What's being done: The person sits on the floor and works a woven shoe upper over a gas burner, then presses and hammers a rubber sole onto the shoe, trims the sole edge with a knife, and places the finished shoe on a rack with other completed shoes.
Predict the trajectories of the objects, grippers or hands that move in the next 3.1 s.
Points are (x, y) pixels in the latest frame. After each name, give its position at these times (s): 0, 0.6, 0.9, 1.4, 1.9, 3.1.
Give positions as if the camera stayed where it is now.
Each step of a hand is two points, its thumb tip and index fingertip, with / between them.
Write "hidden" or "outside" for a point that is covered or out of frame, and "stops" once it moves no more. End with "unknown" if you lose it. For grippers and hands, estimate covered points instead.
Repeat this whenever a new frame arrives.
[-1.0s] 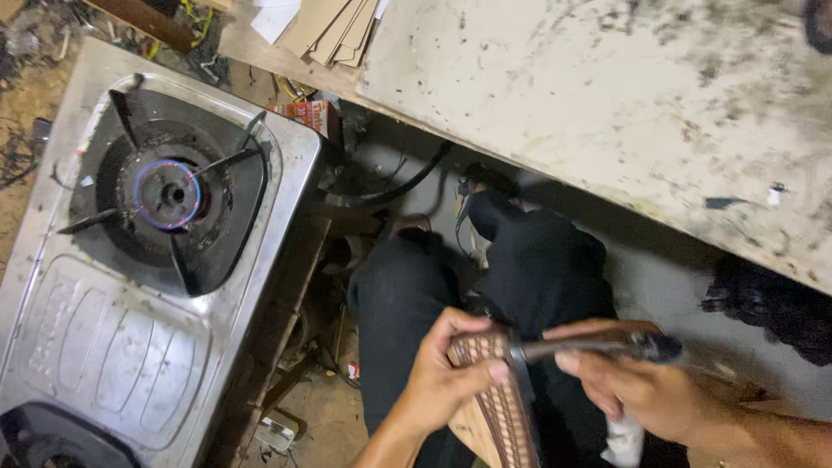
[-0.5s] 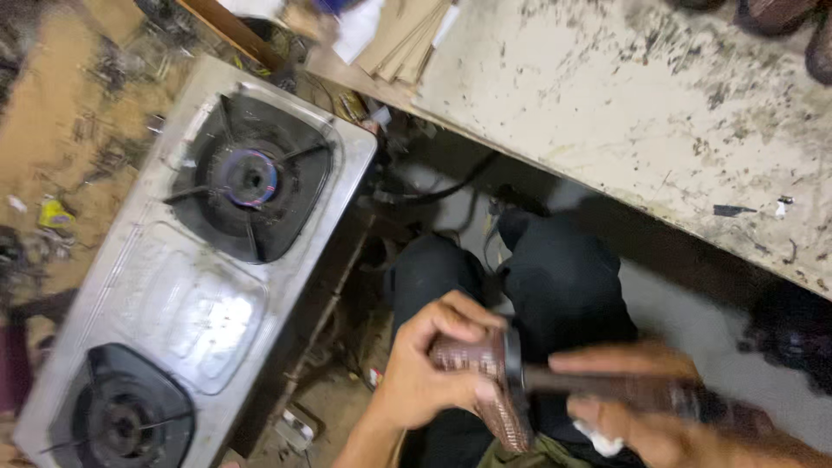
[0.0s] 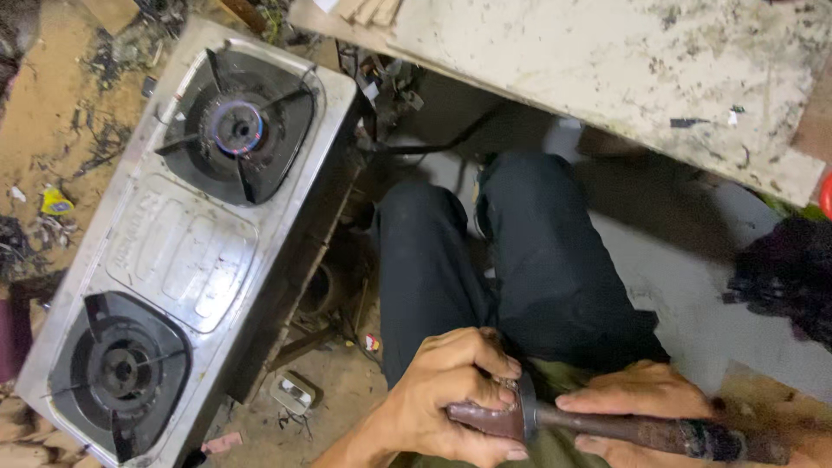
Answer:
brown woven shoe on a wooden last: (497, 409) (508, 405) (491, 365) (500, 310) (490, 308) (497, 325)
dark metal hand tool: (660, 434) (571, 409) (586, 439) (650, 392) (601, 371) (584, 330)
left hand: (518, 456)/(499, 399) (513, 459)/(502, 402) (432, 385)/(464, 370) (502, 331)/(507, 311) (502, 347)/(498, 319) (501, 359)/(508, 336)
right hand: (590, 442)/(566, 398) (553, 462)/(542, 347) (537, 453)/(522, 375) (612, 390)/(596, 360) (572, 388)/(552, 372) (554, 334)/(543, 326)

